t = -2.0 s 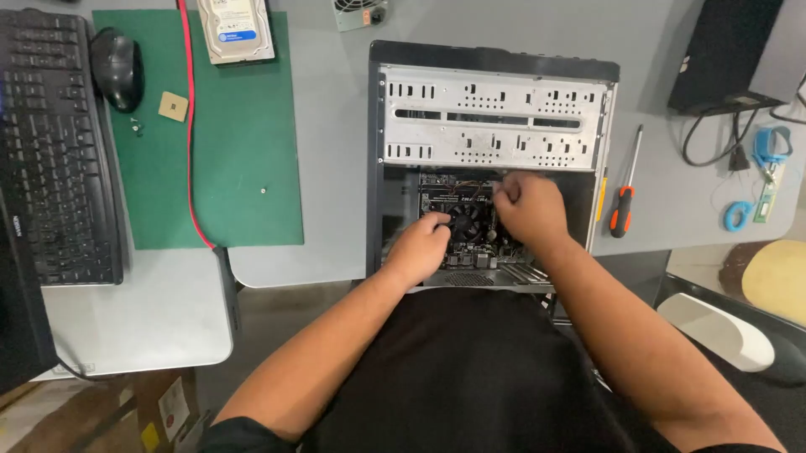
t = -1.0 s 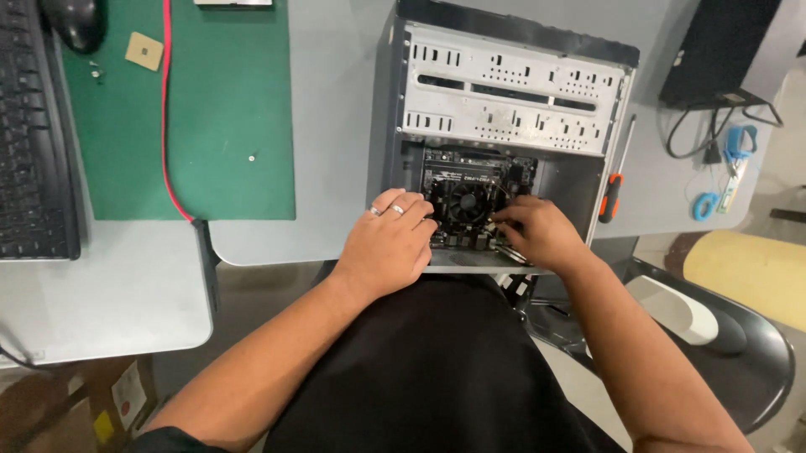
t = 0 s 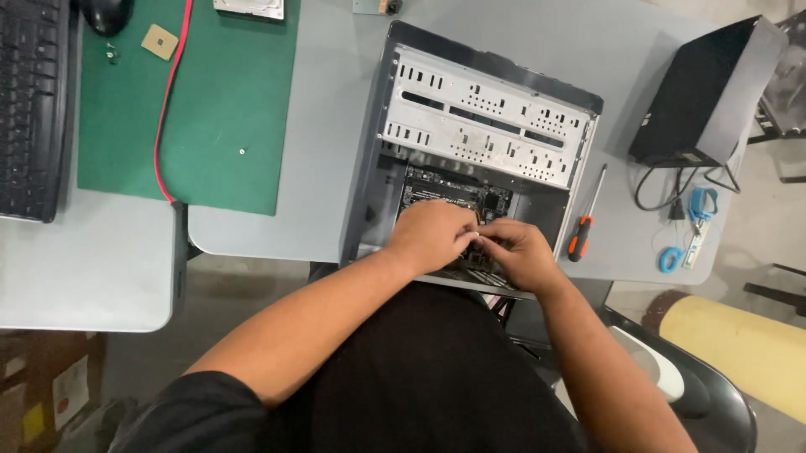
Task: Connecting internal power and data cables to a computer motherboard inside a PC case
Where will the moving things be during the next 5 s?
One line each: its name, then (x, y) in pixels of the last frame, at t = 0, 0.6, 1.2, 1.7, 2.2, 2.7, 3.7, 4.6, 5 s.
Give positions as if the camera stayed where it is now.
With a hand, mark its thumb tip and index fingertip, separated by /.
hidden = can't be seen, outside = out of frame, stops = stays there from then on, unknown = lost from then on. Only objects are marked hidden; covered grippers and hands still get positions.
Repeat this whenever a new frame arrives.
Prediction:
left hand: (473, 235)/(470, 234) (375, 208)/(369, 188) (372, 210)/(366, 193) (373, 211)/(367, 193) (372, 210)/(366, 193) (374, 209)/(366, 191) (374, 207)/(366, 191) (474, 201)/(480, 218) (484, 216)/(486, 222)
right hand: (475, 243)/(469, 234) (460, 253)/(470, 256) (448, 249)/(460, 254) (445, 252)/(455, 260) (447, 252)/(456, 259) (449, 253)/(458, 262) (445, 254)/(456, 259) (482, 212)/(481, 210) (490, 226)/(488, 230)

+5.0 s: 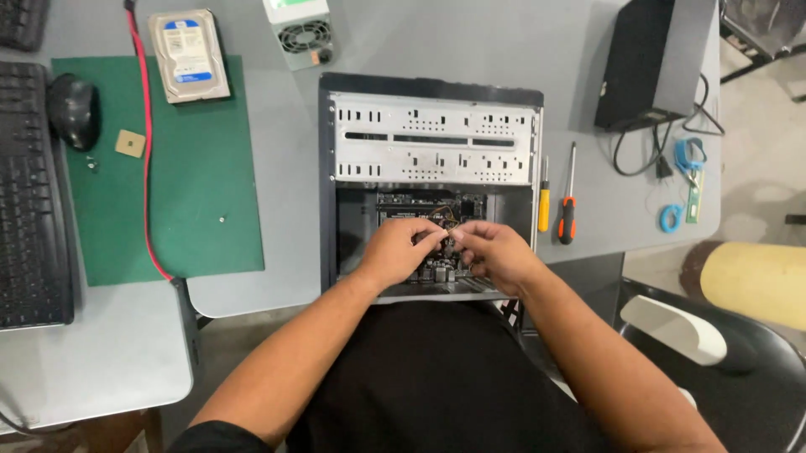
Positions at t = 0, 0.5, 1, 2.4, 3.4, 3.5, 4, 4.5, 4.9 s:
left hand: (440, 230)/(446, 234) (377, 229)/(369, 227) (329, 230)/(323, 224) (326, 231)/(324, 224) (130, 179)/(117, 170) (135, 160)/(104, 149) (148, 154)/(113, 151) (148, 153)/(127, 144) (136, 149)/(107, 134)
right hand: (455, 235)/(455, 239) (438, 265)/(441, 261) (432, 266)/(441, 260) (424, 265)/(438, 263) (437, 216)/(442, 218) (452, 229)/(456, 231) (463, 253)/(470, 256) stops

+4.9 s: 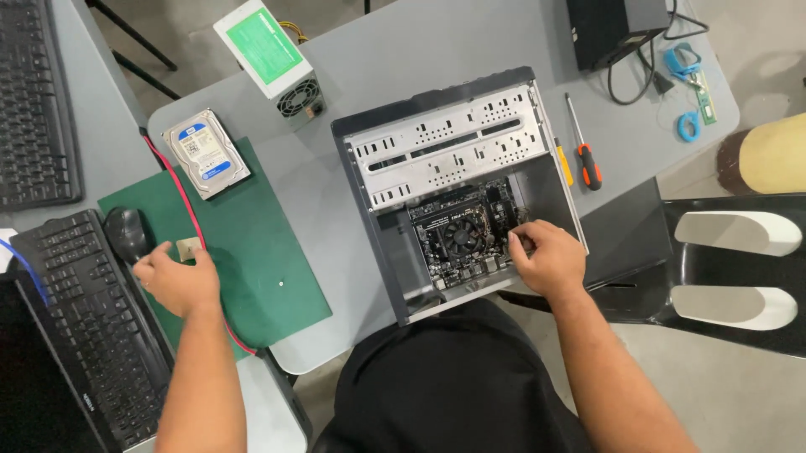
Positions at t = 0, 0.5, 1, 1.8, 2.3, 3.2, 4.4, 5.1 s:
left hand: (195, 254)/(169, 250) (463, 261)/(454, 253) (454, 247)/(436, 235) (451, 249)/(434, 250) (450, 252)/(434, 252) (450, 252)/(432, 249) (447, 250)/(436, 253) (442, 248)/(439, 254)
right hand: (510, 236)/(513, 238) (478, 263)/(482, 266) (480, 256)/(479, 255) (481, 258)/(484, 255) (480, 271)/(490, 265) (472, 266)/(485, 266) (478, 262)/(488, 259) (481, 259)/(486, 260)

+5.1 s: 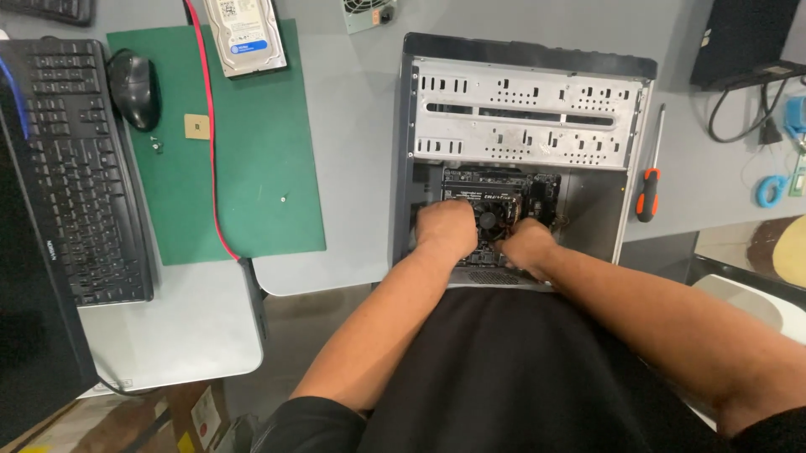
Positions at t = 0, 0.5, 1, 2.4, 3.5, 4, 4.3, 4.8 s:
left hand: (466, 224)/(460, 228) (465, 222)/(460, 226) (465, 222)/(460, 224) (484, 241)/(498, 200) (495, 247)/(501, 206) (474, 235)/(484, 204) (462, 240)/(488, 211) (496, 274)/(485, 203)
right hand: (499, 248)/(503, 250) (497, 247)/(501, 250) (497, 247)/(503, 249) (536, 229)/(533, 238) (527, 230)/(519, 207) (524, 235)/(519, 221) (518, 251)/(515, 248) (543, 253)/(535, 246)

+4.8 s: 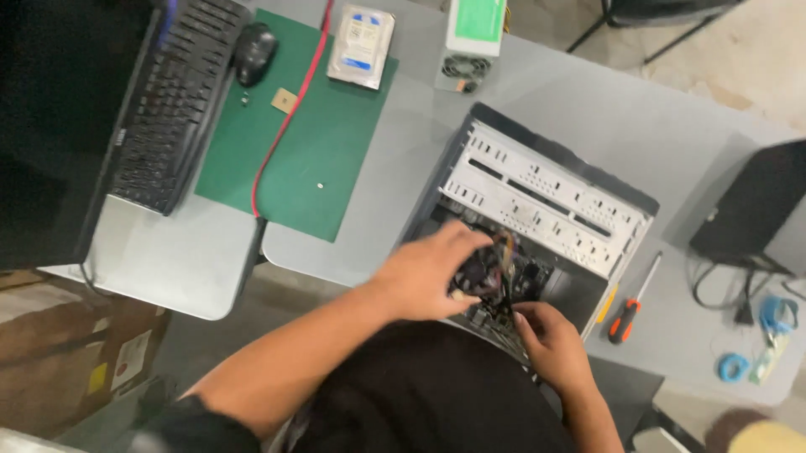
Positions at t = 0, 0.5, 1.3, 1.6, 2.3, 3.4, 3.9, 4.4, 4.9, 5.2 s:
black CPU cooler fan with cable: (477, 271) (340, 132) (328, 128) stops
square CPU chip: (285, 101) (285, 101) (288, 108) (283, 112) (383, 193) (568, 276) (487, 269) (579, 315) (599, 328) (602, 332)
left hand: (473, 304)/(488, 243) (338, 155)/(319, 116) (271, 118)/(284, 83) (276, 120)/(267, 105) (360, 186)/(393, 205) (465, 310)/(469, 307) (458, 261)/(449, 261) (484, 285)/(477, 290) (486, 297)/(481, 291) (496, 277)/(500, 267)
right hand: (518, 318)/(513, 311) (506, 323)/(507, 326) (510, 324)/(511, 330) (511, 324)/(511, 331) (515, 316)/(514, 320) (568, 292)/(565, 278) (486, 266)/(487, 273) (562, 322)/(589, 318) (580, 329)/(603, 324) (582, 332)/(605, 325)

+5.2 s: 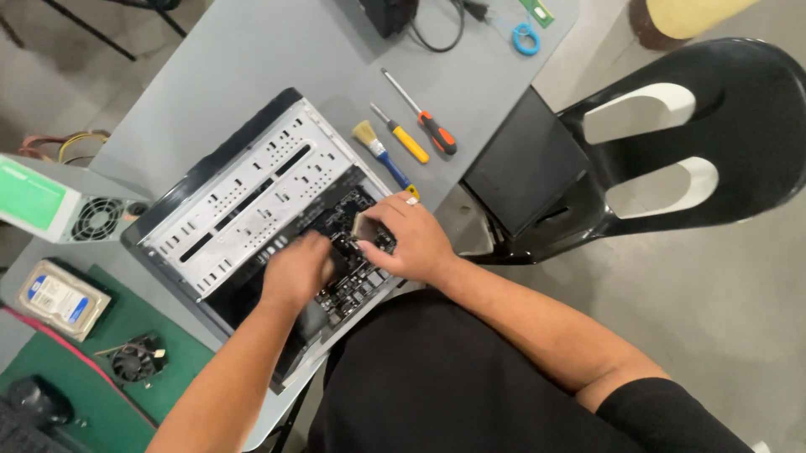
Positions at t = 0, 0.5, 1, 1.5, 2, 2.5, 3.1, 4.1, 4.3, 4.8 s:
black CPU cooler fan with cable: (133, 360) (133, 360) (133, 360) (133, 360) (133, 360) (133, 360) (133, 360) (133, 360) (133, 360) (114, 379)
square CPU chip: (364, 226) (328, 271) (332, 267) stops
left hand: (330, 262)/(321, 254) (266, 332)/(263, 330) (243, 346)/(252, 343) (249, 342)/(255, 340) (250, 344)/(256, 341) (246, 344)/(252, 341) (244, 345)/(247, 343) (205, 391)/(204, 386) (172, 389)/(145, 399) (131, 383)/(92, 390)
right hand: (358, 245)/(364, 217) (323, 286)/(308, 264) (332, 283)/(320, 267) (335, 282)/(327, 264) (328, 283)/(321, 264) (331, 271)/(337, 263) (353, 283)/(361, 277) (314, 280)/(322, 272) (366, 294)/(369, 294) (408, 265)/(408, 268)

